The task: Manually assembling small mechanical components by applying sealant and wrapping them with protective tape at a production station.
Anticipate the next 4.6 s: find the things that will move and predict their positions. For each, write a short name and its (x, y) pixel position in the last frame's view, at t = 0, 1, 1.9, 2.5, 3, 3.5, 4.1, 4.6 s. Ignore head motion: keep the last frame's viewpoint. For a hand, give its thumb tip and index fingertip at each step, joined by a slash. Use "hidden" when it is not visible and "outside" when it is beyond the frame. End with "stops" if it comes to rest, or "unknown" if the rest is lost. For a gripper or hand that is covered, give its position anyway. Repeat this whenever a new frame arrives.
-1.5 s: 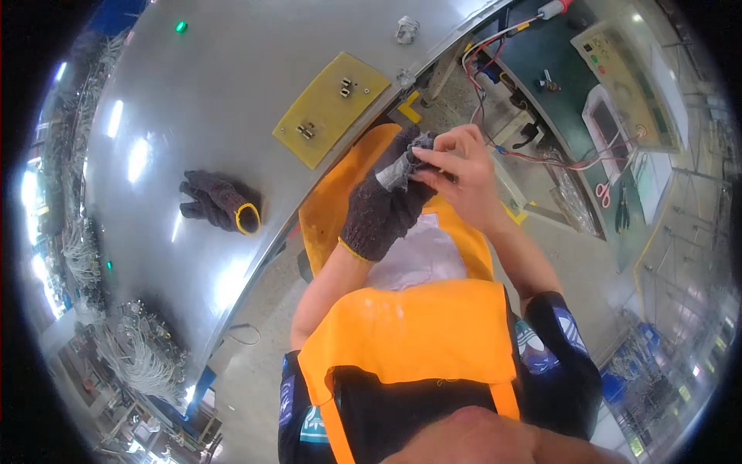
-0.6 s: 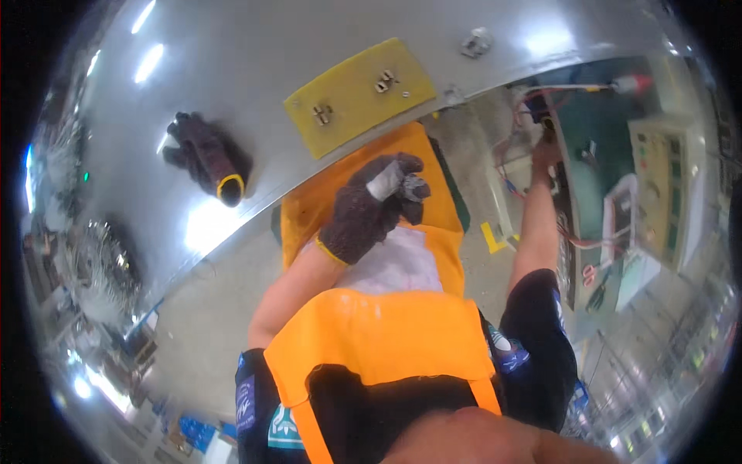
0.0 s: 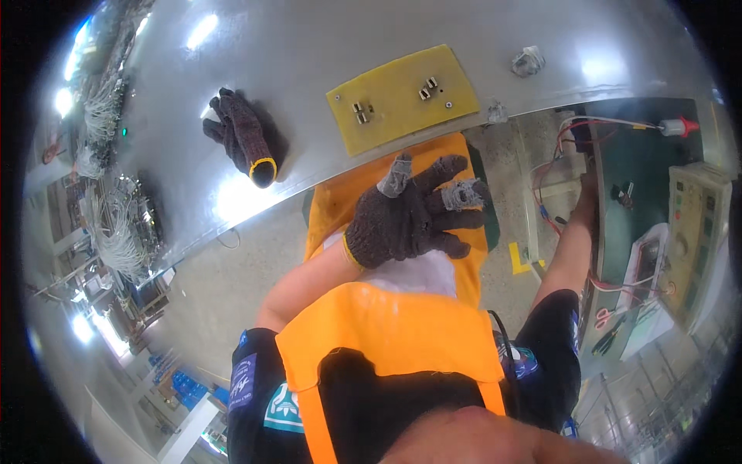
large crumpled gray tape wad: (527, 61) (527, 61) (536, 75) (485, 97) (501, 83) (523, 82) (516, 84) (516, 84)
left hand: (402, 156)/(461, 160) (395, 156)/(464, 173) (394, 203)/(421, 191) (349, 160)/(393, 146) (290, 156)/(356, 130) (285, 163)/(375, 147) (351, 233)/(402, 220) (443, 244)/(468, 217)
right hand: (577, 163)/(585, 158) (585, 163)/(595, 160) (533, 65)/(548, 50) (471, 96)/(483, 72) (487, 80)/(494, 75) (546, 92)/(566, 82) (387, 195)/(381, 209) (500, 129)/(506, 111)

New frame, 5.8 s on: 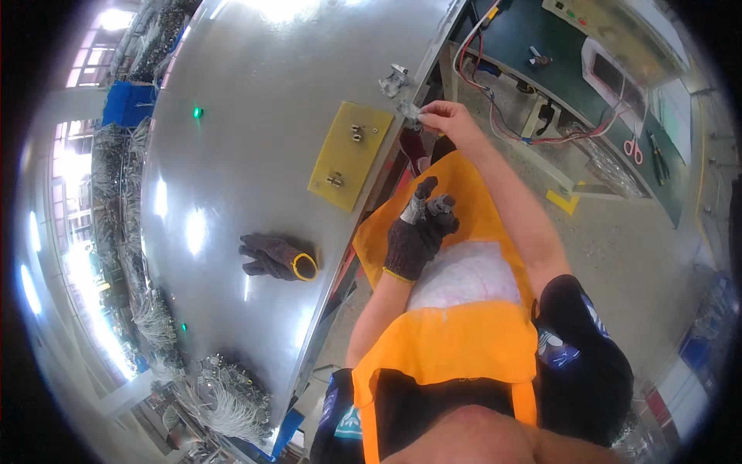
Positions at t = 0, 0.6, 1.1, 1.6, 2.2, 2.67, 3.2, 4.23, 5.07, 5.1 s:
small gray tape scrap: (409, 113) (420, 169) (431, 179) (451, 191) hidden hidden hidden hidden hidden hidden
left hand: (416, 197)/(431, 183) (377, 187)/(397, 160) (427, 190)/(412, 165) (422, 183)/(440, 172) (403, 180)/(417, 173) (405, 194)/(417, 183) (448, 195)/(449, 184) (442, 180)/(455, 175) (503, 175)/(506, 159) (505, 174)/(507, 156)
right hand: (422, 117)/(420, 115) (452, 181)/(439, 176) (458, 195)/(447, 189) (470, 194)/(463, 187) (513, 87)/(513, 80) (511, 91)/(519, 78) (531, 80)/(544, 72) (526, 87)/(536, 76) (518, 94)/(518, 88) (519, 103)/(518, 100)

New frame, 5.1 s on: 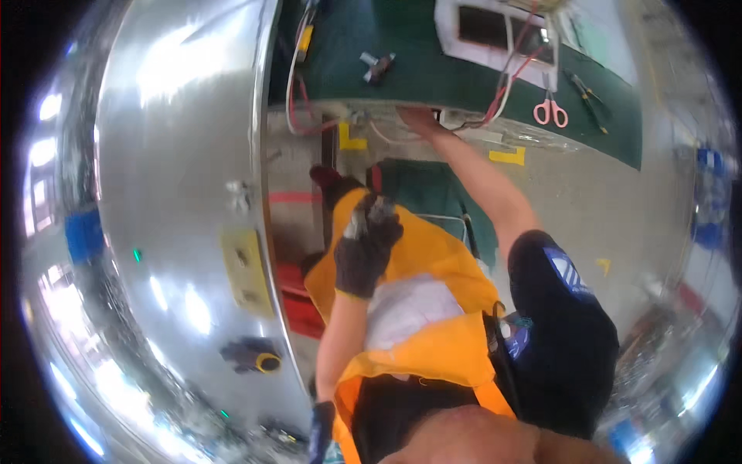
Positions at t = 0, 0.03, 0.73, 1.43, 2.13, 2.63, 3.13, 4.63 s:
white tape strip: hidden hidden hidden hidden hidden (512, 204) (489, 202) (313, 310)
left hand: (388, 224)/(387, 201) (390, 220)/(387, 197) (526, 152)/(516, 152) (527, 145)/(521, 130) (524, 138)/(511, 124) (534, 140)/(519, 131) (478, 173)/(468, 166) (286, 329)/(290, 301)
right hand: (390, 98)/(390, 88) (396, 107)/(396, 101) (539, 137)/(535, 129) (511, 129)/(515, 111) (513, 139)/(516, 125) (520, 213)/(514, 208) (503, 187)/(499, 184) (357, 268)/(357, 266)

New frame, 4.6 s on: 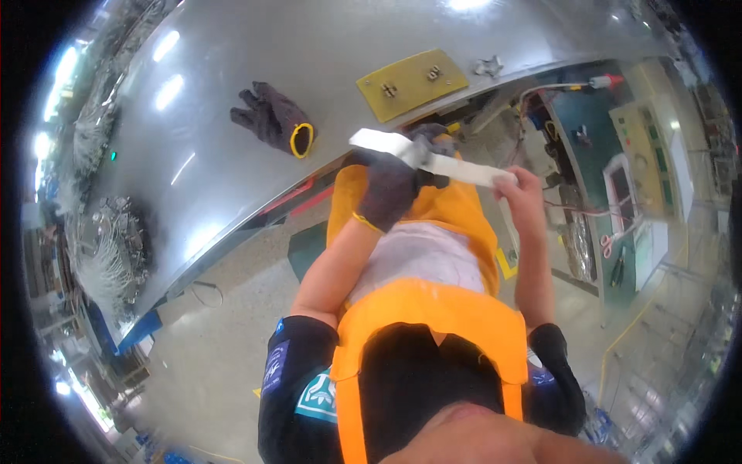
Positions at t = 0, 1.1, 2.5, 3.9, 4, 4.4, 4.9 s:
white tape strip: (431, 161) (397, 136) (394, 137) (390, 153) (380, 143) (371, 152) (370, 151)
left hand: (423, 140)/(435, 135) (378, 116)/(396, 111) (397, 179)/(404, 158) (381, 176)/(394, 182) (381, 166)/(393, 172) (385, 177)/(392, 168) (376, 179)/(383, 170)
right hand: (496, 179)/(494, 179) (648, 201)/(622, 211) (389, 125)/(383, 125) (393, 156)/(367, 142) (394, 141)/(380, 125) (404, 160)/(388, 144) (408, 173)/(397, 157)

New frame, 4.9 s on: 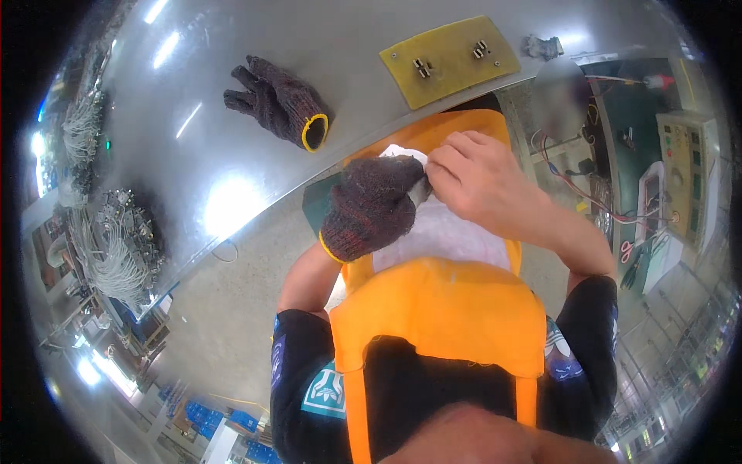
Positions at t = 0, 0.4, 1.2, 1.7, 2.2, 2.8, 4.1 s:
white tape strip: (406, 157) (422, 173) (430, 187) (426, 176) (437, 193) (449, 204) (472, 193)
left hand: (412, 192)/(421, 181) (409, 201)/(425, 197) (422, 206)/(421, 206) (434, 220)/(427, 217) (424, 242)/(429, 221) (425, 256)/(428, 243) (435, 206)/(435, 225)
right hand: (449, 187)/(440, 169) (447, 183)/(445, 176) (446, 191)/(448, 183) (459, 199)/(459, 198) (465, 213)/(465, 211) (480, 227)/(474, 225) (585, 157)/(581, 177)

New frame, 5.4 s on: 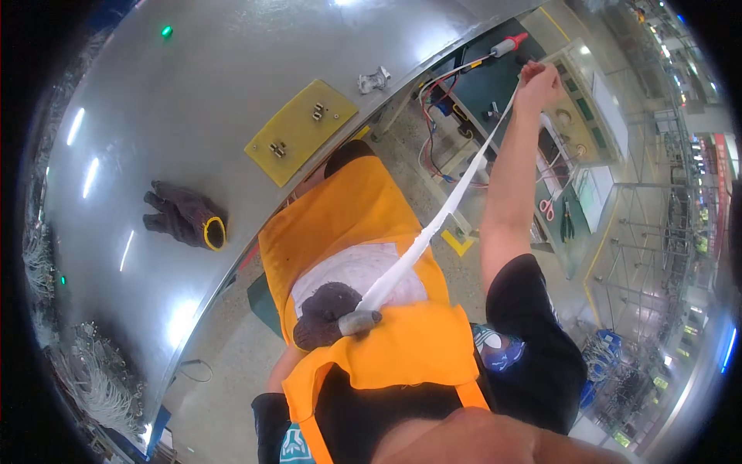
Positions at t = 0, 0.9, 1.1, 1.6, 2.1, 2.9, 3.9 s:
white tape strip: (388, 282) (299, 296) (296, 297) (292, 295) (290, 288) (325, 252) (360, 186)
off-white tape backing strip: (482, 151) (509, 109) (517, 145) (391, 147) (374, 128) (370, 122) (370, 122)
left hand: (368, 320)/(359, 318) (330, 314)/(329, 316) (322, 317)/(323, 319) (306, 317)/(303, 313) (295, 311)/(296, 313) (309, 253)/(329, 275) (349, 210)/(355, 240)
right hand: (548, 65)/(540, 67) (569, 62)/(560, 66) (559, 79)/(554, 78) (416, 114)/(411, 126) (398, 91)/(383, 108) (369, 236)/(349, 213) (384, 175)/(370, 163)

